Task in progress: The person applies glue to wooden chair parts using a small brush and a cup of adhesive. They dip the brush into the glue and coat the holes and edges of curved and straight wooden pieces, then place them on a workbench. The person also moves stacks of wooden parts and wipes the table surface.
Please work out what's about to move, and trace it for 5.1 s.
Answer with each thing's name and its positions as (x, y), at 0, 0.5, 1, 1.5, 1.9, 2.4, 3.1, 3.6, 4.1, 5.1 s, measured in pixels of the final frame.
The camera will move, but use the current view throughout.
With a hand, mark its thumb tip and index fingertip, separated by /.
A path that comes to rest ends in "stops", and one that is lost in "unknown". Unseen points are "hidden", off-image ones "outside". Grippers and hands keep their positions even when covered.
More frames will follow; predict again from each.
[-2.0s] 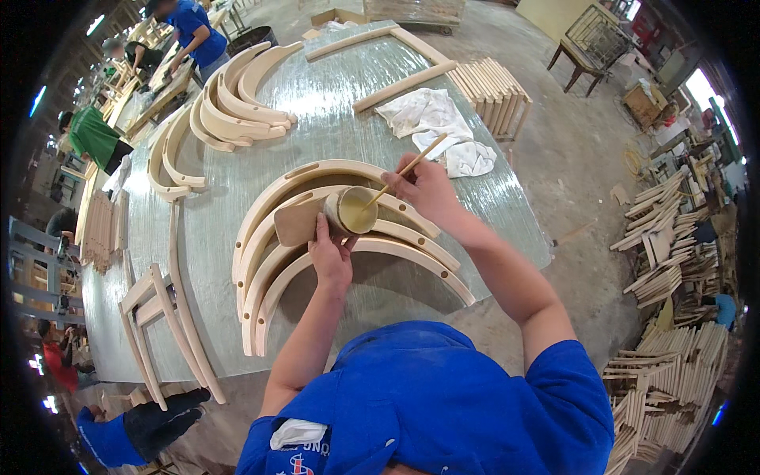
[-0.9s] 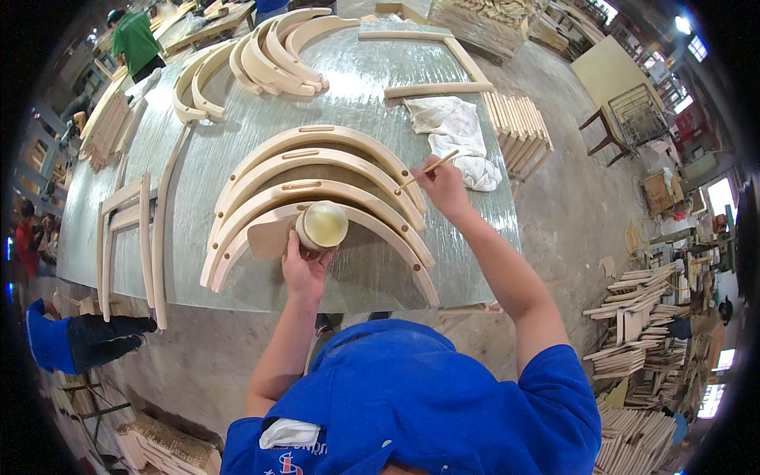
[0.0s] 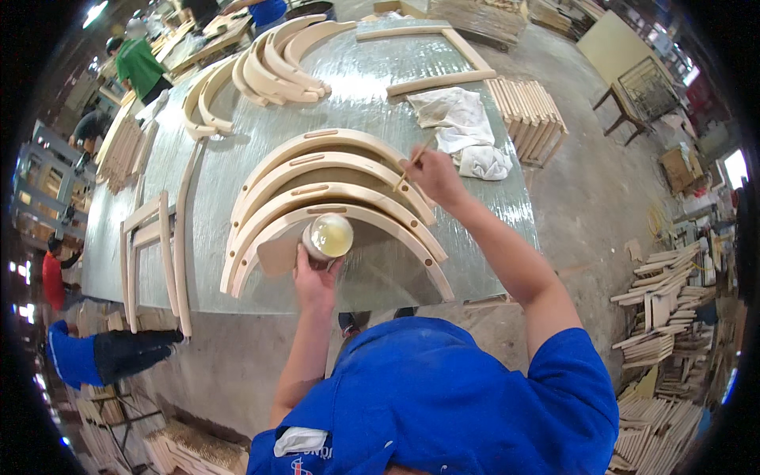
glue cup with brown tab: (327, 237) (352, 221) (354, 220) (361, 210) (348, 225) (336, 240) (345, 239) (353, 232) (364, 236) (325, 243)
thin wooden glue brush: (414, 160) (423, 188) (424, 194) (419, 207) (463, 192) (423, 195) (419, 193) (419, 210) (470, 216) (444, 250)
left hand: (301, 246)/(310, 236) (321, 228)/(334, 215) (323, 225)/(330, 214) (331, 216)/(342, 206) (319, 232)/(329, 222) (311, 249)/(319, 240) (317, 247)/(325, 238) (323, 240)/(334, 230) (334, 239)/(343, 232) (296, 250)/(308, 241)
right hand: (404, 165)/(414, 167) (411, 188)/(415, 191) (409, 196)/(414, 199) (417, 201)/(419, 205) (446, 191)/(454, 199) (415, 204)/(423, 204) (402, 199)/(415, 204) (419, 205)/(421, 207) (463, 206)/(467, 218) (433, 251)/(444, 254)

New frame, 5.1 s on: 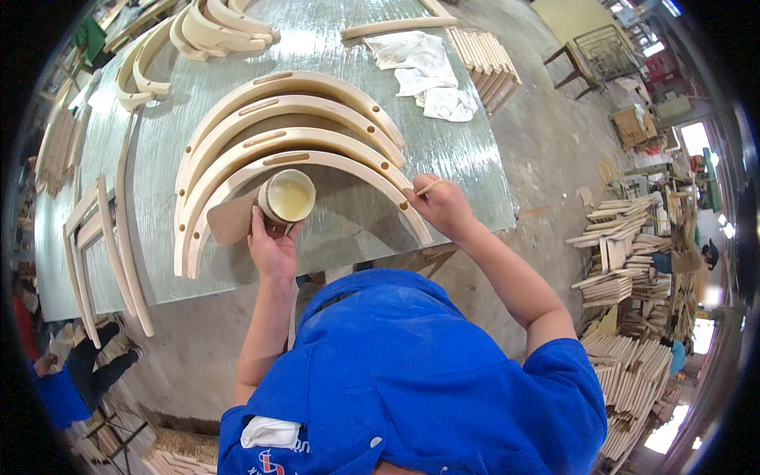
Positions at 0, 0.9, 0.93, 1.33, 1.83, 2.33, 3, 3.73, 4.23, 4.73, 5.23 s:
glue cup with brown tab: (286, 197) (255, 163) (254, 159) (258, 116) (232, 101) (208, 124) (209, 127) (198, 132) (168, 160) (159, 247) (180, 255)
thin wooden glue brush: (424, 191) (320, 136) (320, 134) (309, 110) (312, 63) (328, 62) (293, 66) (324, 53) (298, 44) (292, 75) (301, 70)
left hand: (256, 210)/(266, 198) (222, 161)/(236, 153) (221, 158)/(235, 150) (228, 118)/(247, 112) (207, 108)/(225, 104) (186, 132)/(202, 124) (185, 136)/(201, 127) (176, 142)/(189, 134) (149, 175)/(160, 165) (144, 267)/(151, 255) (167, 277)/(172, 263)
right hand: (412, 194)/(424, 196) (296, 141)/(303, 150) (300, 137)/(304, 146) (320, 102)/(321, 107) (319, 56)/(323, 62) (312, 61)/(316, 65) (283, 66)/(290, 70) (314, 58)/(322, 61) (302, 45)/(293, 47) (283, 79)/(256, 84) (290, 76)/(265, 84)

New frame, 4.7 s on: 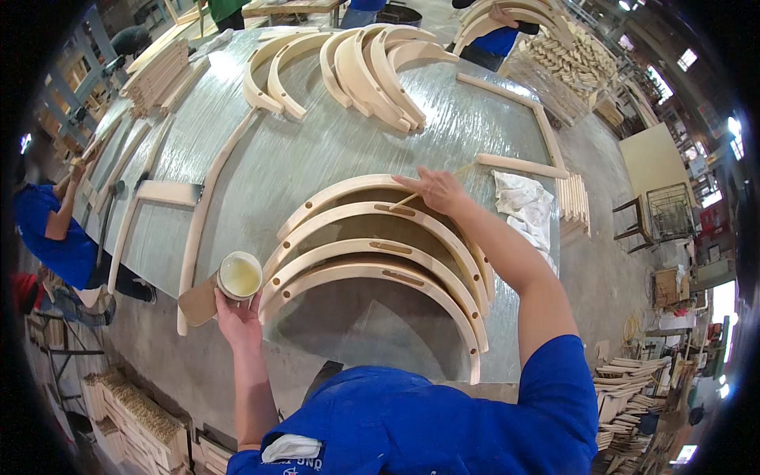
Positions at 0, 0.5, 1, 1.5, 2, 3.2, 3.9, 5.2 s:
glue cup with brown tab: (239, 277) (260, 299) (267, 304) (271, 302) (298, 264) (336, 201) (375, 194) (317, 193)
thin wooden glue brush: (430, 188) (439, 187) (453, 184) (495, 195) (535, 243) (406, 215) (444, 215) (437, 219)
left hand: (217, 289)/(226, 277) (241, 315)/(248, 299) (248, 320)/(252, 305) (254, 315)/(255, 301) (275, 275)/(281, 260) (304, 196)/(323, 190) (348, 183)/(358, 185) (291, 191)/(300, 187)
right hand: (420, 186)/(395, 177) (427, 187)/(403, 182) (440, 187)/(417, 181) (493, 197)/(482, 180) (529, 231)/(529, 229) (420, 211)/(419, 213) (449, 211)/(450, 214) (428, 216)/(431, 221)

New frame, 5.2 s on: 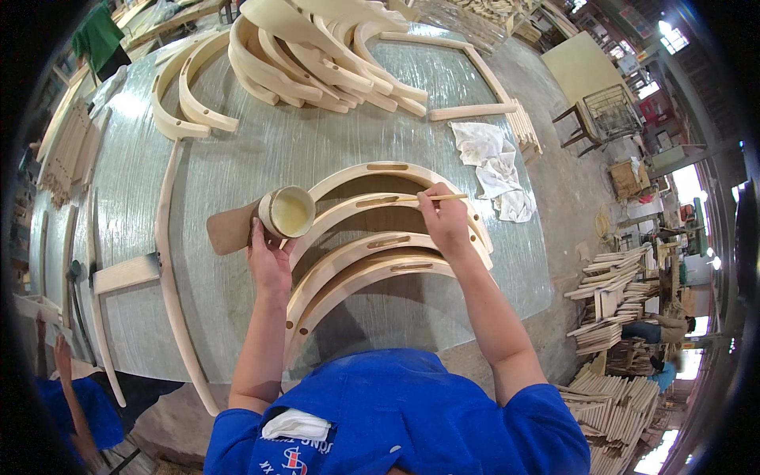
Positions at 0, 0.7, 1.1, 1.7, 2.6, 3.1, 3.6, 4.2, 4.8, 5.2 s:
glue cup with brown tab: (286, 213) (298, 216) (329, 208) (366, 216) (298, 231) (296, 235) (310, 230) (350, 238) (391, 249) (354, 242)
thin wooden glue brush: (425, 198) (405, 202) (430, 206) (434, 223) (452, 241) (428, 241) (410, 247) (443, 243) (433, 256) (466, 274)
left hand: (258, 222)/(264, 212) (268, 222)/(274, 214) (296, 207)/(301, 200) (328, 210)/(336, 202) (264, 234)/(272, 223) (264, 237)/(270, 226) (273, 233)/(278, 221) (317, 233)/(321, 225) (354, 238)/(357, 228) (320, 237)/(323, 230)
right hand: (416, 198)/(420, 202) (391, 202)/(395, 203) (419, 203)/(420, 202) (444, 214)/(442, 218) (442, 233)/(442, 239) (419, 238)/(423, 244) (403, 245)/(409, 245) (427, 239)/(429, 244) (447, 253)/(445, 257) (467, 267)/(465, 273)

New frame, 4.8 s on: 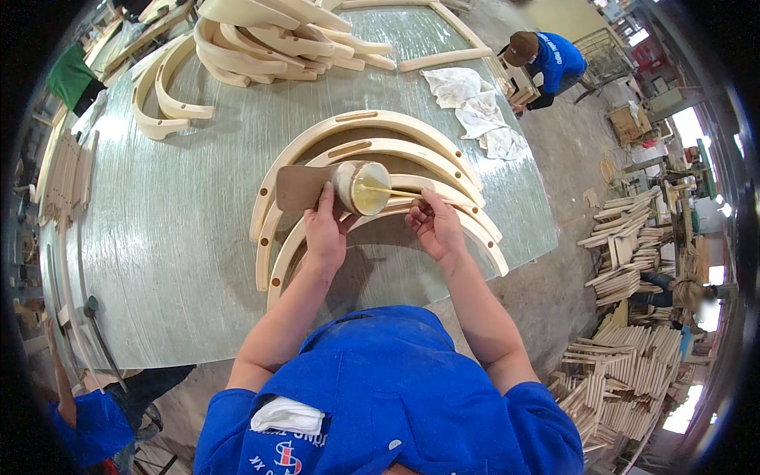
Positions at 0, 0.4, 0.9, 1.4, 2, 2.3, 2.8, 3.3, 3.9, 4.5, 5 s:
glue cup with brown tab: (361, 188) (325, 188) (316, 181) (316, 175) (304, 185) (294, 216) (440, 201) (517, 159) stops
thin wooden glue brush: (413, 195) (451, 209) (426, 230) (426, 231) (433, 217) (446, 206) (548, 197) (529, 192) (527, 199) hidden hidden
curved wooden chair backrest: (163, 74) (163, 74) (163, 74) (163, 74) (163, 74) (163, 74) (163, 74) (163, 74) (163, 74) (163, 74) (140, 113)
curved wooden chair backrest: (140, 90) (140, 90) (140, 90) (140, 90) (140, 90) (140, 90) (140, 90) (140, 90) (140, 90) (140, 90) (133, 129)
left hand: (326, 185)/(331, 178) (295, 192)/(299, 186) (281, 190)/(286, 180) (281, 185)/(287, 176) (269, 196)/(273, 187) (255, 230)/(258, 216) (386, 191)/(382, 183) (498, 145)/(494, 148) (307, 216)/(281, 199) (216, 128)/(218, 136) (184, 126)/(185, 135)
right hand: (428, 190)/(426, 195) (451, 202)/(451, 209) (420, 222)/(423, 226) (413, 227)/(419, 229) (416, 212)/(423, 216) (432, 209)/(439, 209) (544, 205)/(541, 196) (534, 207)/(530, 203) (511, 197)/(500, 194) (507, 232)/(515, 221) (522, 209)/(528, 204)

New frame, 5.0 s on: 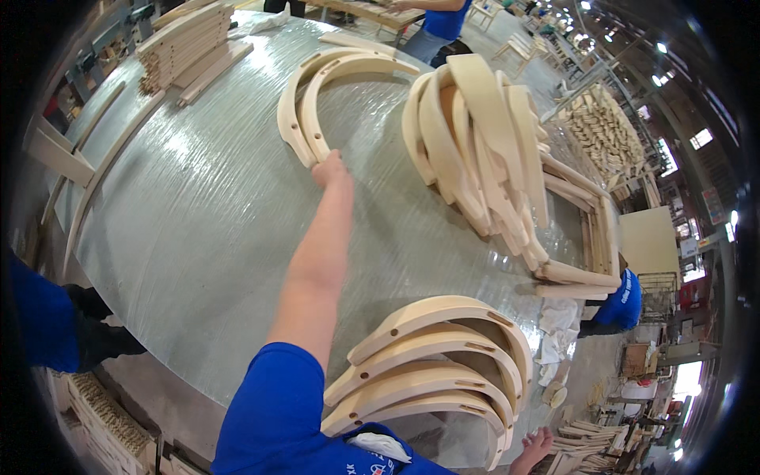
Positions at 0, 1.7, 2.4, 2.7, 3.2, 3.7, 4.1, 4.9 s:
curved wooden chair backrest: (493, 315) (404, 343) (169, 230) (167, 291) (219, 279) (255, 77) (351, 62) hidden
curved wooden chair backrest: (477, 346) (366, 391) (231, 393) (237, 389) (269, 313) (275, 81) (353, 81) hidden
curved wooden chair backrest: (465, 378) (368, 404) (266, 382) (274, 377) (309, 300) (301, 84) (354, 97) hidden
curved wooden chair backrest: (470, 407) (393, 422) (304, 368) (309, 360) (336, 270) (327, 82) (360, 111) hidden
curved wooden chair backrest: (311, 93) (215, 80) (215, 80) (215, 80) (215, 80) (215, 80) hidden hidden
curved wooden chair backrest: (289, 100) (200, 84) (200, 84) (200, 84) (200, 84) (200, 84) hidden hidden
left hand: (338, 152)/(329, 157) (301, 446)/(257, 419) (200, 311)/(171, 295) (204, 367)/(176, 341) (320, 358)/(269, 351) (282, 196)/(247, 168) (390, 383)/(396, 364) outside
right hand: (540, 434)/(544, 429) (452, 392)/(472, 351) (314, 439)/(303, 409) (324, 428)/(317, 391) (400, 369)/(392, 325) (313, 180)/(328, 134) (421, 325)/(419, 318) (491, 441)/(501, 438)

